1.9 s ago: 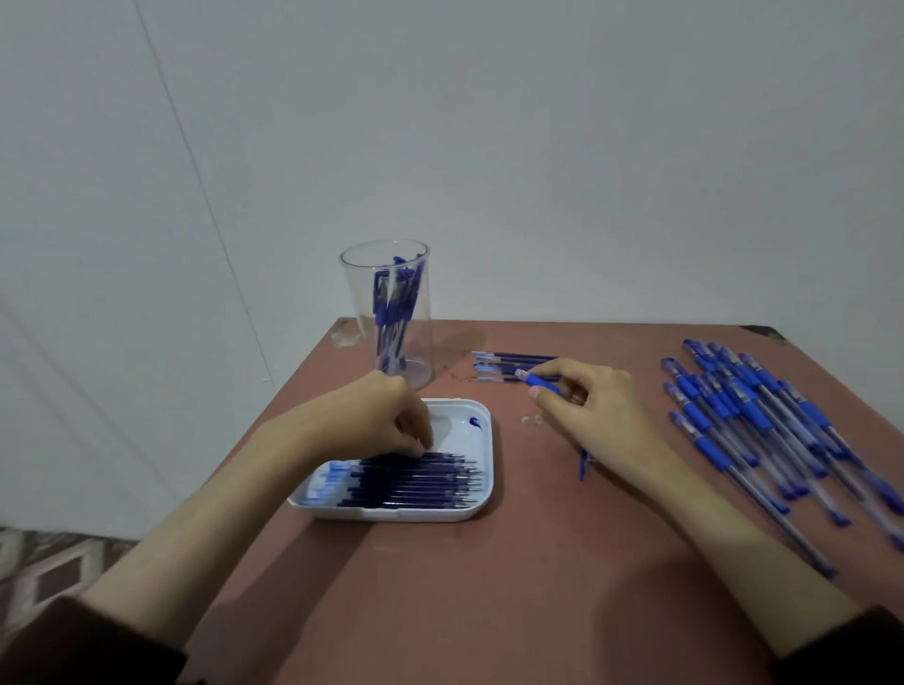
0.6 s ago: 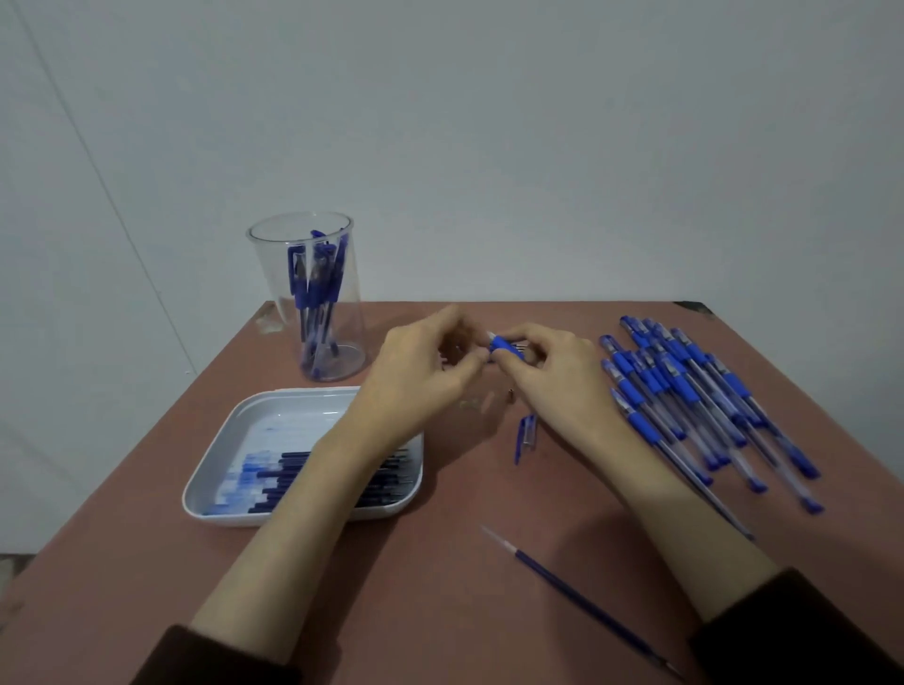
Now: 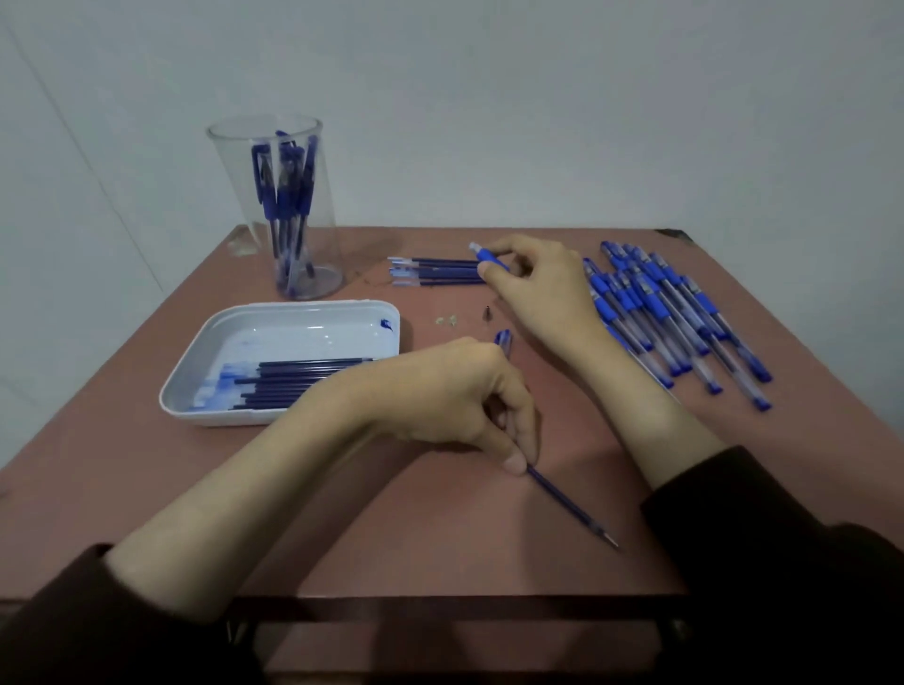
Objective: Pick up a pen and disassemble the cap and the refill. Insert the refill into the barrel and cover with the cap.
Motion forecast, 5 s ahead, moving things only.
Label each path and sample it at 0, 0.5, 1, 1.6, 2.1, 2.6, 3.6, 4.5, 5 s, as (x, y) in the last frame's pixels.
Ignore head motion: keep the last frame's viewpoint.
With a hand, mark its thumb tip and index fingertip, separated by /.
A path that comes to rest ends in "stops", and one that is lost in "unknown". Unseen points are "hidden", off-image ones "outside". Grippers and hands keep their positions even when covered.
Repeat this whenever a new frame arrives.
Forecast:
clear pen barrel with blue grip: (490, 260) (492, 261) (501, 254) (503, 246) (495, 219) (459, 200) (500, 231) (505, 234) (507, 236)
dark blue ink refill: (544, 483) (443, 171) (395, 183) (408, 193) (479, 190) hidden hidden hidden hidden
small metal pen tip cone: (487, 314) (487, 314) (487, 314) (487, 314) (487, 314) (487, 314) (541, 207) (534, 215) (535, 220)
left hand: (526, 468)/(538, 456) (455, 189)/(455, 152) (407, 175)/(400, 169) (417, 184)/(408, 177) (483, 217)/(489, 205) (464, 216)/(472, 191) (491, 229)/(501, 237) (495, 230)/(505, 243) (499, 233)/(507, 252)
right hand: (485, 261)/(480, 253) (486, 263)/(478, 258) (490, 254)/(481, 251) (487, 248)/(480, 233) (492, 225)/(479, 213) (492, 250)/(487, 246) (549, 201)/(533, 201) (534, 201)/(532, 218) (527, 201)/(531, 224)

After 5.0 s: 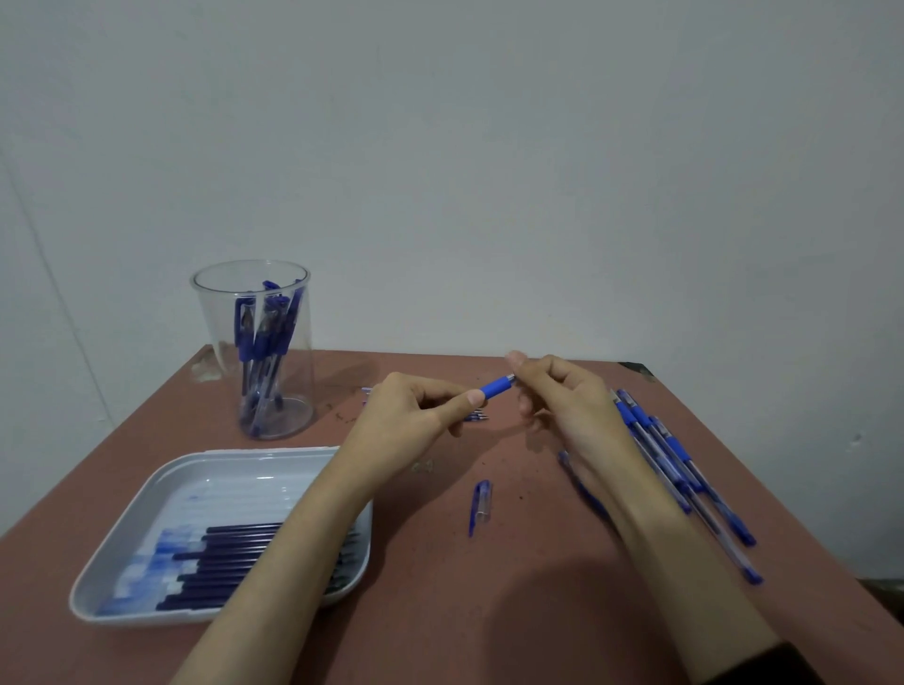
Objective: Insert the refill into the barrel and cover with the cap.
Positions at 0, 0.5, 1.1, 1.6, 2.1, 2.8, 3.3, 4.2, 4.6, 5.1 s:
clear pen barrel with blue grip: (489, 391) (490, 389) (492, 390) (454, 356) (465, 365) (458, 363) (471, 377) (478, 393) (473, 392) (442, 342)
small metal pen tip cone: (516, 377) (518, 372) (516, 375) (477, 332) (489, 343) (483, 340) (498, 356) hidden hidden hidden
clear pen cap with blue clip: (480, 504) (480, 504) (480, 504) (479, 508) (468, 423) (474, 443) (530, 365) (504, 380) (498, 379) (498, 323)
left hand: (480, 388)/(489, 408) (483, 385)/(484, 419) (484, 388)/(491, 417) (446, 358)/(455, 377) (453, 366)/(463, 385) (450, 363)/(458, 382) (462, 376)/(470, 397) (470, 392)/(458, 435) (463, 390)/(455, 429) (371, 316)/(349, 266)
right hand: (507, 358)/(511, 379) (514, 354)/(506, 372) (509, 360)/(507, 373) (455, 483)/(478, 476) (505, 417)/(492, 414) (449, 431)/(455, 423) (545, 361)/(541, 359) (510, 360)/(502, 366) (503, 360)/(491, 369) (485, 311)/(479, 320)

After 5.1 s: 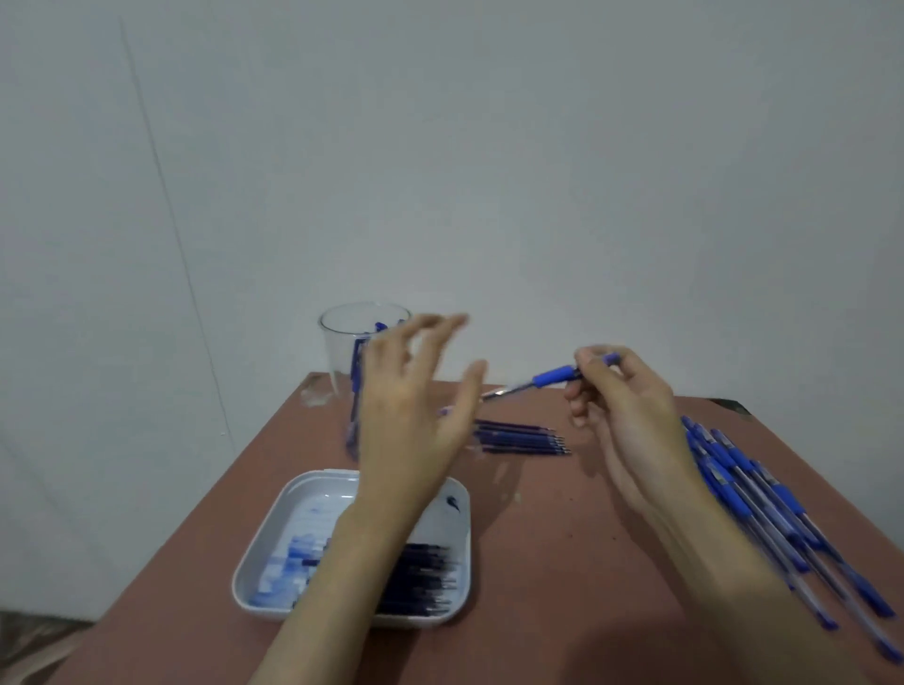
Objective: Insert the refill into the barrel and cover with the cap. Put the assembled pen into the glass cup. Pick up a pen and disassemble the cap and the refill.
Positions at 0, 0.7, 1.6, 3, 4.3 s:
clear pen barrel with blue grip: (537, 381) (354, 362) hidden hidden hidden
clear pen barrel with blue grip: hidden hidden (716, 564) (584, 442) (587, 428)
clear pen cap with blue clip: hidden hidden (667, 510) hidden (547, 549)
left hand: (478, 359)/(457, 313) (393, 374)/(289, 293) (536, 408)/(559, 392) (545, 408)/(553, 401) (582, 522)/(573, 522)
right hand: (580, 352)/(574, 361) (325, 309)/(357, 337) (598, 430)/(598, 427) (543, 420)/(529, 399) (569, 423)/(556, 413)

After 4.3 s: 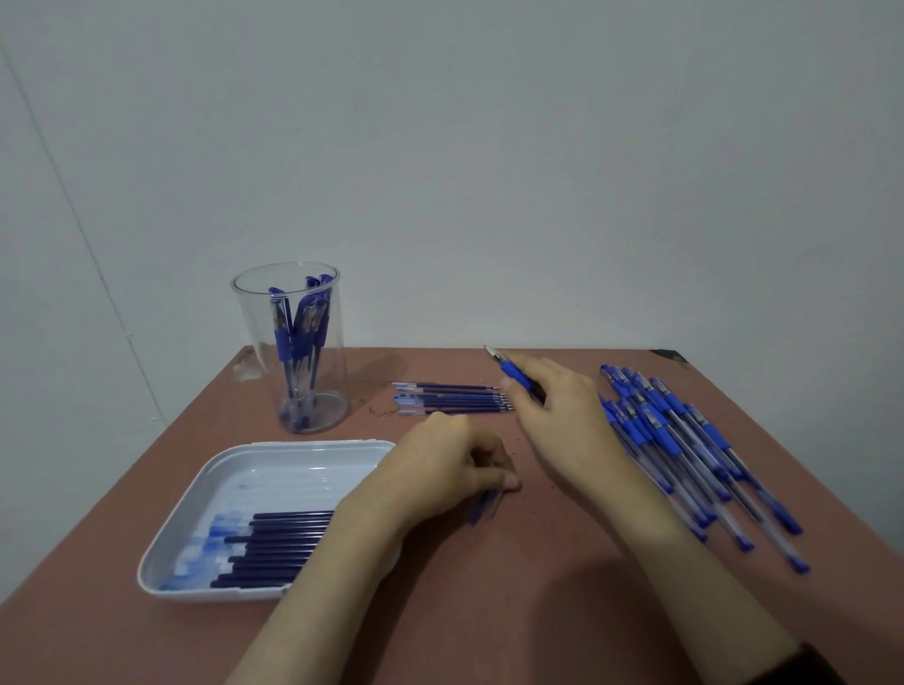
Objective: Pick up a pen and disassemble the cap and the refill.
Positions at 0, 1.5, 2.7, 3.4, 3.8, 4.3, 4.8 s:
clear pen barrel with blue grip: (523, 380) (505, 410) (513, 385) (500, 389) (499, 396) (538, 374) (545, 370)
small metal pen tip cone: (492, 352) (474, 354) hidden (484, 465) stops
blue ink refill: hidden hidden (478, 357) (462, 363) (445, 362) (461, 311) (458, 384)
left hand: (520, 474)/(513, 475) (471, 365)/(474, 331) (489, 458)/(498, 452) (441, 341)/(448, 346) (465, 372)/(472, 358) (450, 318)/(457, 294) (441, 375)/(457, 375)
right hand: (507, 378)/(496, 369) (480, 376)/(461, 401) (492, 377)/(490, 383) (480, 391)/(472, 396) (476, 397)/(469, 399) (521, 373)/(518, 380) (525, 366)/(523, 380)

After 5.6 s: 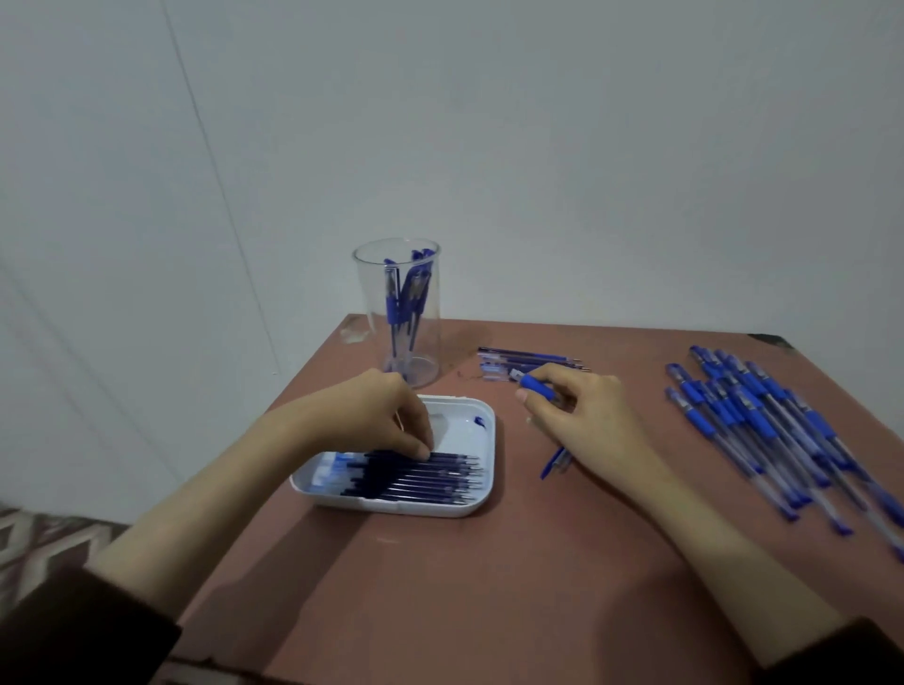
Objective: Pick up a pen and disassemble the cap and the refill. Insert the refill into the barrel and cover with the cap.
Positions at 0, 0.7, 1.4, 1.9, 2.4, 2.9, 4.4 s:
clear pen barrel with blue grip: (540, 388) (567, 372) (594, 364) (590, 365) (583, 356) (619, 359) (582, 352)
small metal pen tip cone: (565, 428) (565, 428) (565, 428) (565, 428) (565, 428) (566, 427) (555, 335)
dark blue ink refill: (417, 456) (482, 325) (507, 312) (505, 314) (545, 328) (609, 299) hidden
left hand: (430, 454)/(434, 449) (485, 323)/(483, 318) (490, 296)/(488, 295) (489, 299)/(486, 296) (539, 321)/(540, 319) (549, 413)/(588, 411) (550, 332)/(549, 304)
right hand: (519, 391)/(520, 395) (547, 373)/(545, 380) (573, 366)/(571, 367) (572, 367)/(568, 366) (565, 356)/(565, 354) (610, 326)/(590, 327) (568, 351)/(560, 343)

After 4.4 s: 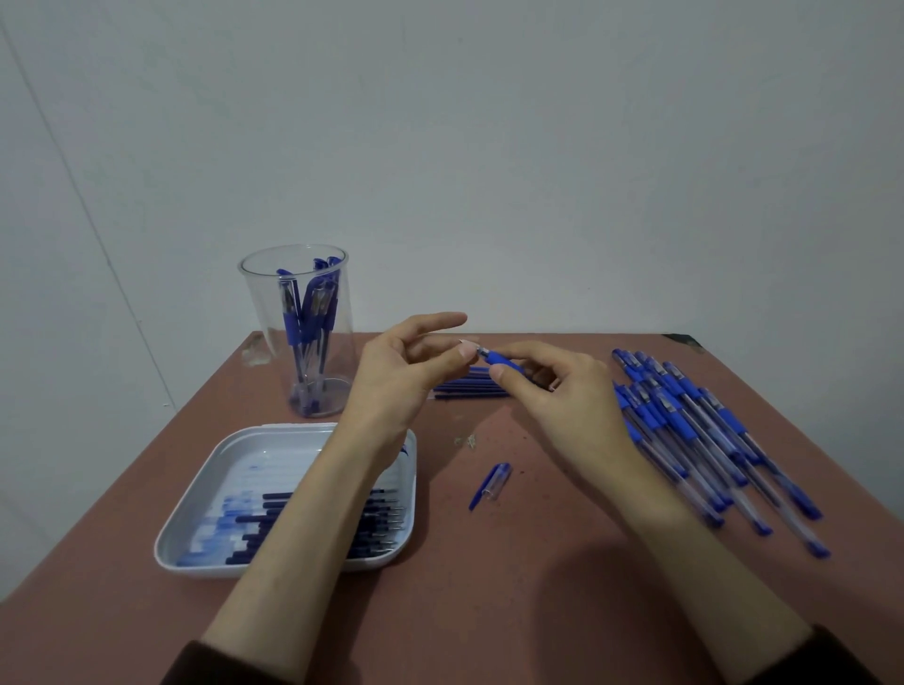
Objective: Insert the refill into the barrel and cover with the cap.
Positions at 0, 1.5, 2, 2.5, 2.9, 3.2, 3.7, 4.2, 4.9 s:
clear pen barrel with blue grip: (507, 366) (484, 359) (474, 356) (481, 347) (479, 351) (484, 347) (535, 329) (496, 344) (492, 356)
clear pen cap with blue clip: (492, 484) (492, 484) (492, 484) (492, 484) (492, 484) (492, 484) (498, 472) (416, 317) (446, 327)
small metal pen tip cone: (477, 349) (449, 320) (424, 317) (421, 317) (421, 319) (436, 312) (512, 262) (453, 312) hidden
left hand: (473, 346)/(470, 316) (459, 325)/(466, 327) (434, 318)/(435, 321) (429, 315)/(433, 318) (432, 318)/(435, 318) (435, 313)/(441, 309) (515, 493)/(511, 458) (407, 311)/(402, 304) (442, 323)/(435, 315)
right hand: (493, 366)/(484, 357) (481, 363)/(477, 365) (479, 370)/(485, 364) (495, 349)/(485, 375) (488, 355)/(476, 372) (496, 350)/(476, 369) (536, 331)/(514, 340) (504, 352)/(494, 351) (496, 361)/(495, 363)

